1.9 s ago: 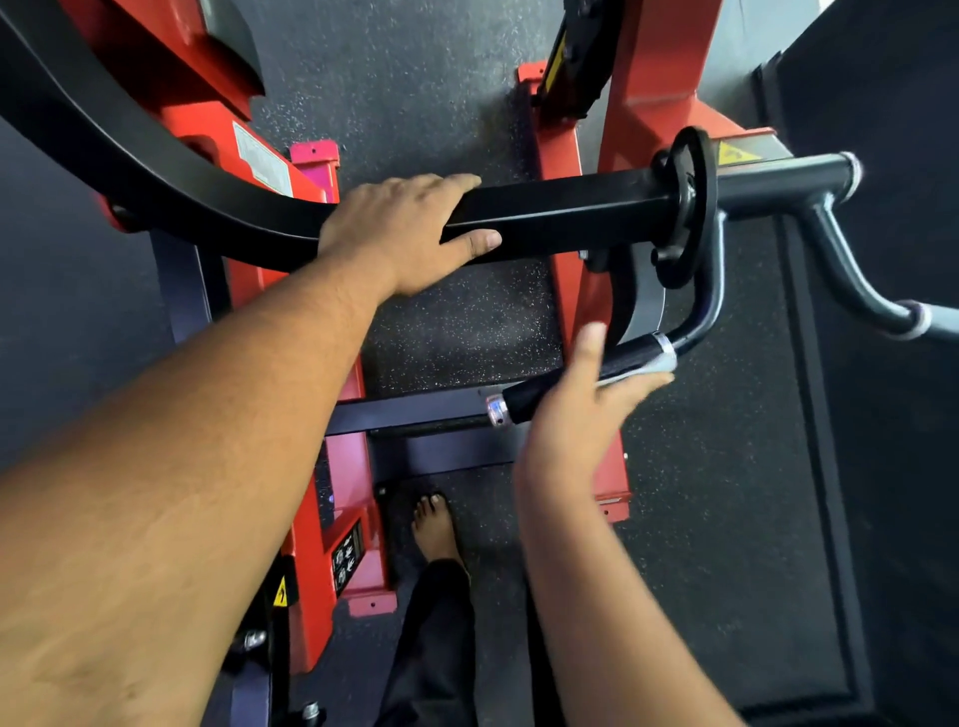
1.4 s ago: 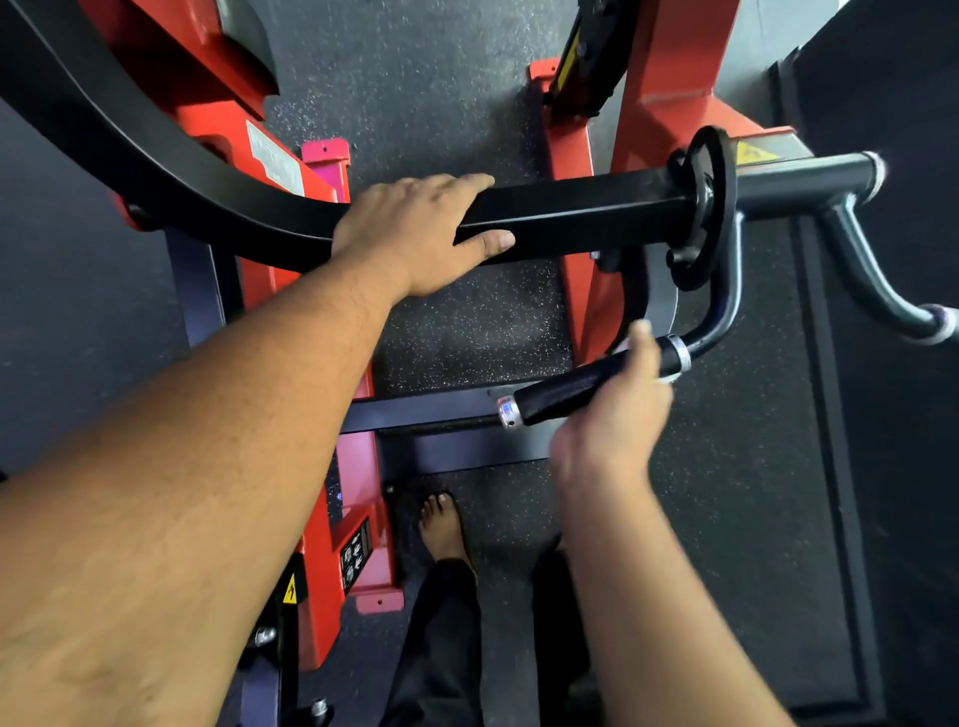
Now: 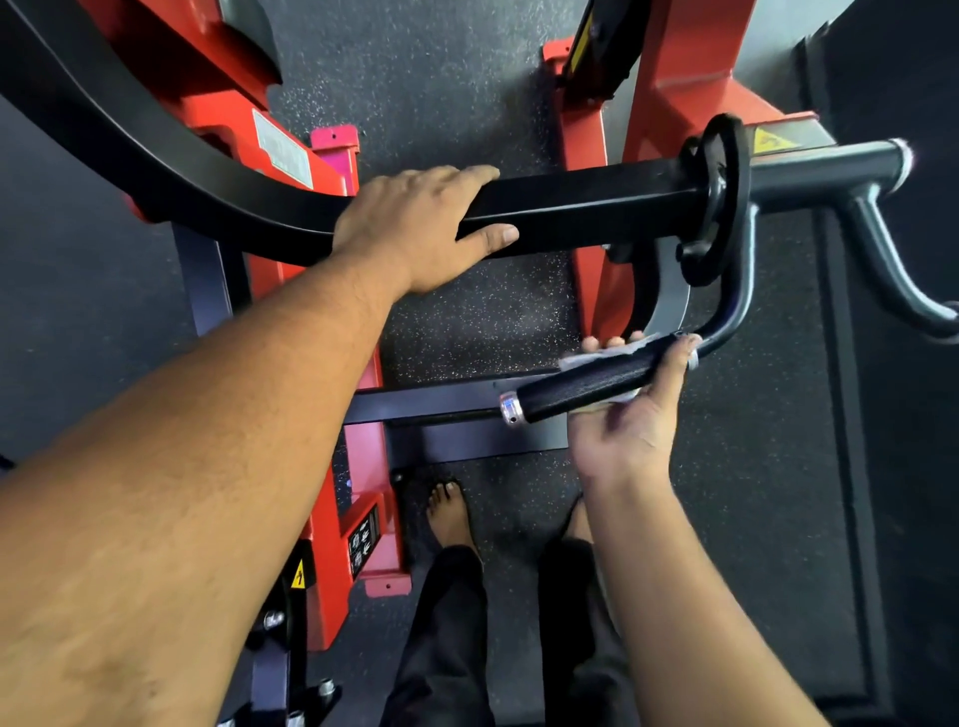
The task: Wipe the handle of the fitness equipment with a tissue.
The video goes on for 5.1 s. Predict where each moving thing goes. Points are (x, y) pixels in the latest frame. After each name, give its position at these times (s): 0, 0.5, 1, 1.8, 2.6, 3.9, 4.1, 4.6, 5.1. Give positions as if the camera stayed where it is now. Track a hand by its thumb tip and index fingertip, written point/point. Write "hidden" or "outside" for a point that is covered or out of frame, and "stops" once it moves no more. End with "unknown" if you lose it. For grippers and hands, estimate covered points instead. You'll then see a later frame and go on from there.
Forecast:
white tissue: (617, 355) (642, 378) (643, 340) (498, 428) hidden (681, 361) (650, 399) (648, 497) outside
left hand: (514, 225)/(490, 164) (518, 224)/(491, 161) (517, 225)/(492, 160) (515, 225)/(489, 162) (517, 224)/(490, 163) (511, 224)/(485, 163) (513, 224)/(486, 162) (498, 467)/(452, 338) outside
right hand: (674, 330)/(629, 342) (699, 333)/(670, 328) (713, 319)/(654, 330) (499, 419)/(492, 414) (477, 439)/(524, 397) (692, 352)/(661, 347) (664, 385)/(641, 374) (671, 476)/(644, 495) outside

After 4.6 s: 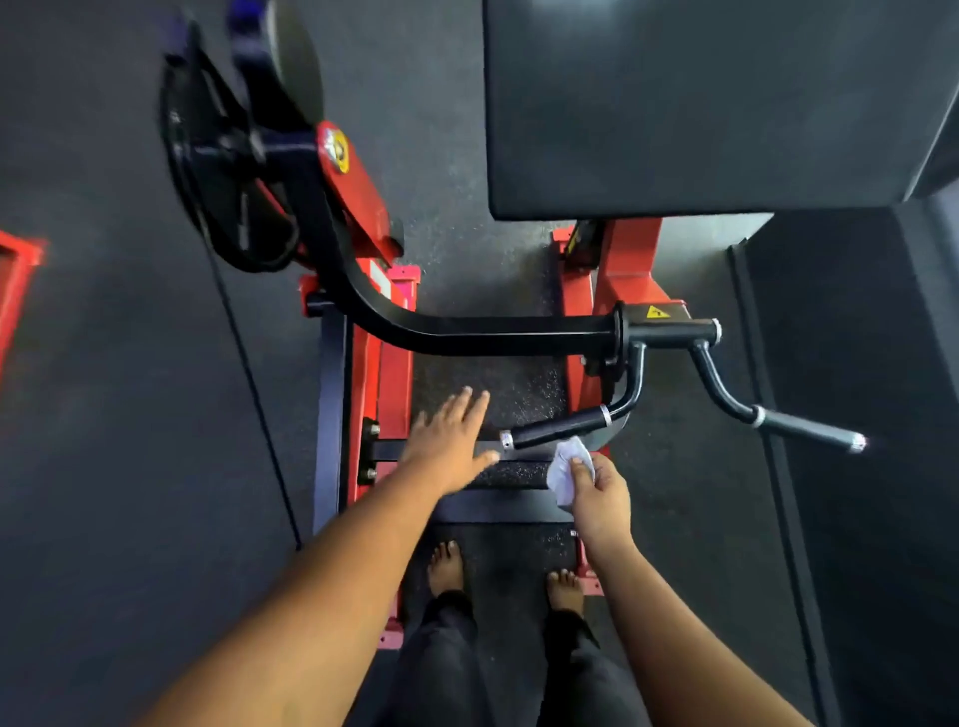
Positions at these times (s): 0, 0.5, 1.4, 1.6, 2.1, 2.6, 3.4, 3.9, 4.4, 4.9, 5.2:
white tissue: (568, 469) (454, 569) outside outside outside outside outside outside outside outside outside
left hand: (497, 451)/(482, 386) (424, 687)/(363, 613) outside outside outside outside outside outside outside outside outside
right hand: (579, 459)/(566, 468) (460, 568)/(465, 574) outside outside outside outside outside outside outside outside outside

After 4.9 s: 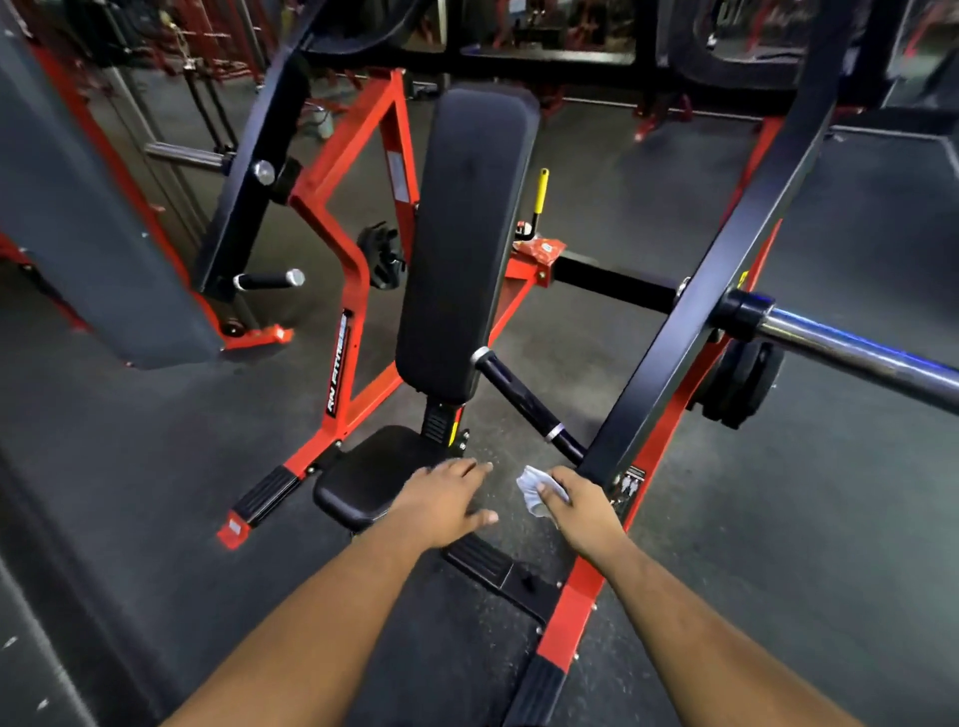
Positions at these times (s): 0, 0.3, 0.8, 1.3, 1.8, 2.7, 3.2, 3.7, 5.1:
white tissue: (538, 489) (539, 462) (510, 448) (541, 397) (541, 410) (542, 411) (540, 398) (556, 413) (540, 407)
left hand: (494, 510)/(487, 456) (487, 436)/(491, 391) (446, 401)/(468, 361) (476, 380)/(501, 348) (488, 375)/(514, 363) (489, 376)/(517, 363) (477, 368)/(506, 357) (476, 367)/(506, 352) (470, 361)/(497, 342)
right hand: (541, 486)/(548, 501) (543, 454)/(539, 461) (515, 445)/(511, 443) (542, 400)/(540, 391) (519, 420)/(544, 412) (502, 404)/(538, 405) (483, 392)/(533, 400) (491, 406)/(544, 402) (514, 422)/(536, 393)

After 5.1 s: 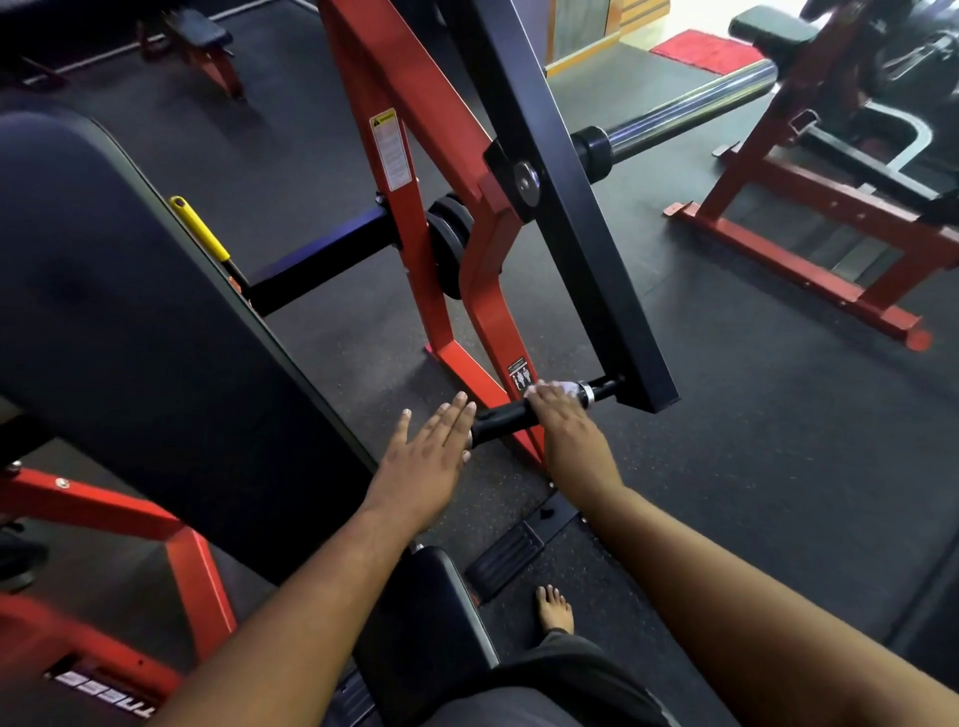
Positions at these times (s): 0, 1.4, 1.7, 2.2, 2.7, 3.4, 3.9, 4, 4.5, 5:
white tissue: (559, 391) (548, 385) (509, 400) (556, 388) (571, 403) (586, 422) (561, 417) (561, 417) (558, 417) (526, 433)
left hand: (465, 446)/(463, 397) (462, 454)/(459, 403) (469, 439)/(468, 393) (493, 433)/(496, 387) stops
right hand: (560, 429)/(536, 388) (560, 428)/(538, 386) (514, 442)/(489, 405) (554, 427)/(537, 384) (566, 452)/(558, 400) (600, 431)/(601, 397) (590, 373)/(550, 382) (586, 376)/(551, 381) (600, 379)/(552, 389) (576, 396)/(507, 412)

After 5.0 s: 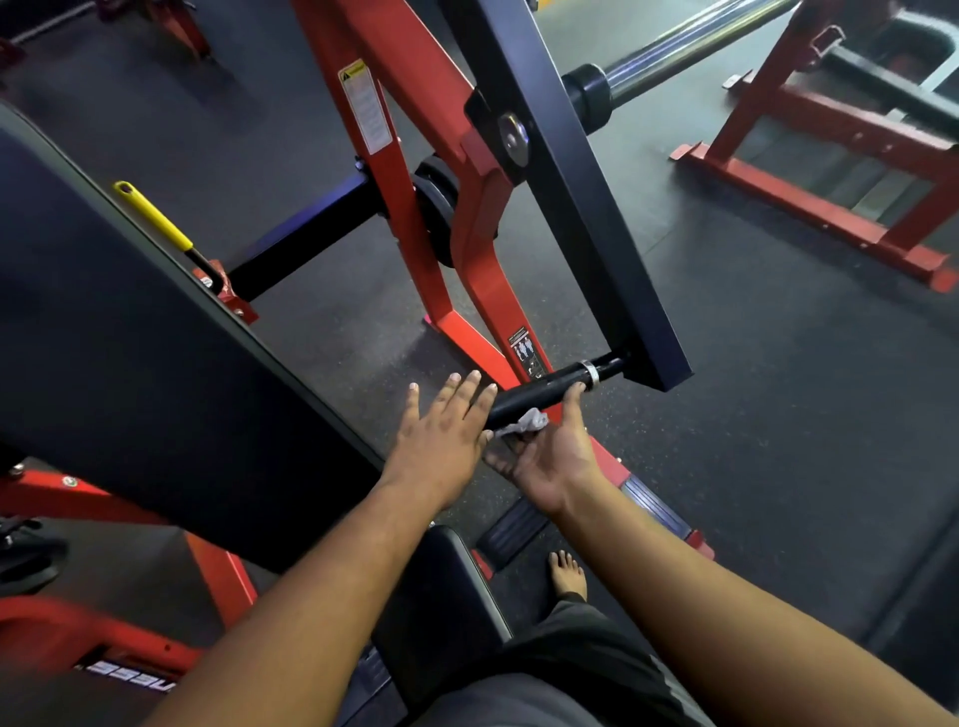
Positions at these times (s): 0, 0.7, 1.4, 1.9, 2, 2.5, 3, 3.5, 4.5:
white tissue: (526, 423) (508, 428) (562, 400) (585, 364) (563, 359) hidden hidden hidden (579, 387)
left hand: (487, 424)/(488, 376) (487, 426)/(488, 378) (485, 425)/(486, 377) (485, 425)/(484, 377) (485, 425)/(481, 374) (464, 439)/(459, 386) (486, 427)/(460, 403) (474, 432)/(454, 397) (455, 440)/(451, 384)
right hand: (578, 381)/(505, 400) (557, 376)/(492, 393) (595, 339)/(559, 363) (596, 367)/(589, 341) (561, 389)/(548, 358) (516, 444)/(518, 381) (497, 420)/(483, 397) (488, 443)/(460, 383) (560, 401)/(575, 373)

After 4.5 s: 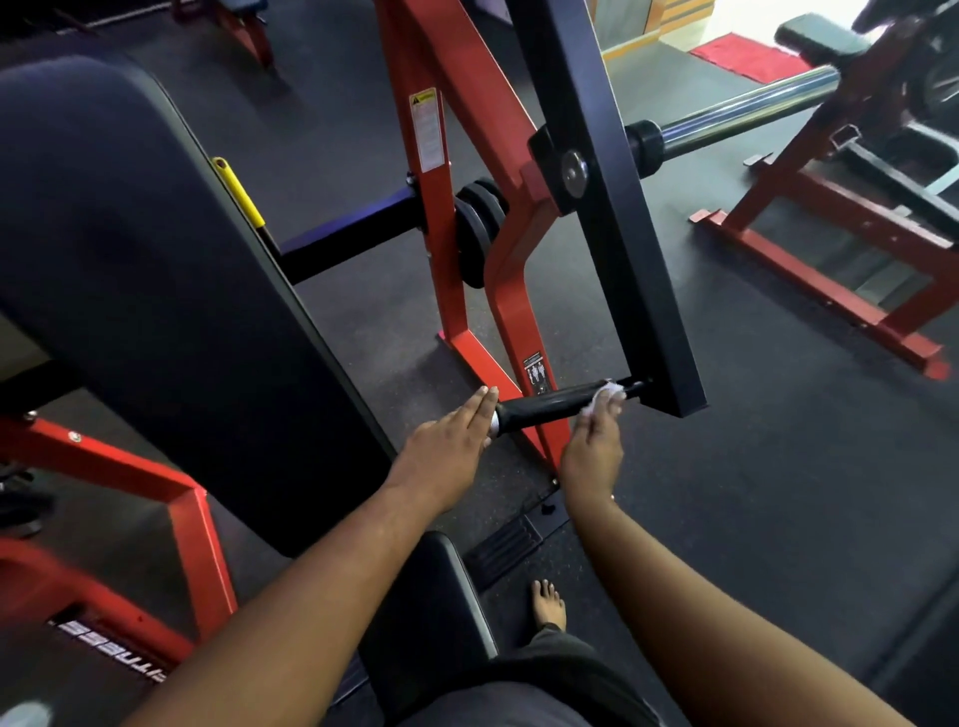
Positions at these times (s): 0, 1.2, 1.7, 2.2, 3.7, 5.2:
white tissue: (604, 400) (410, 543) outside outside outside outside
left hand: (488, 429)/(491, 377) (381, 586)/(361, 525) outside outside outside outside
right hand: (585, 410)/(601, 388) (415, 524)/(405, 531) outside outside outside outside

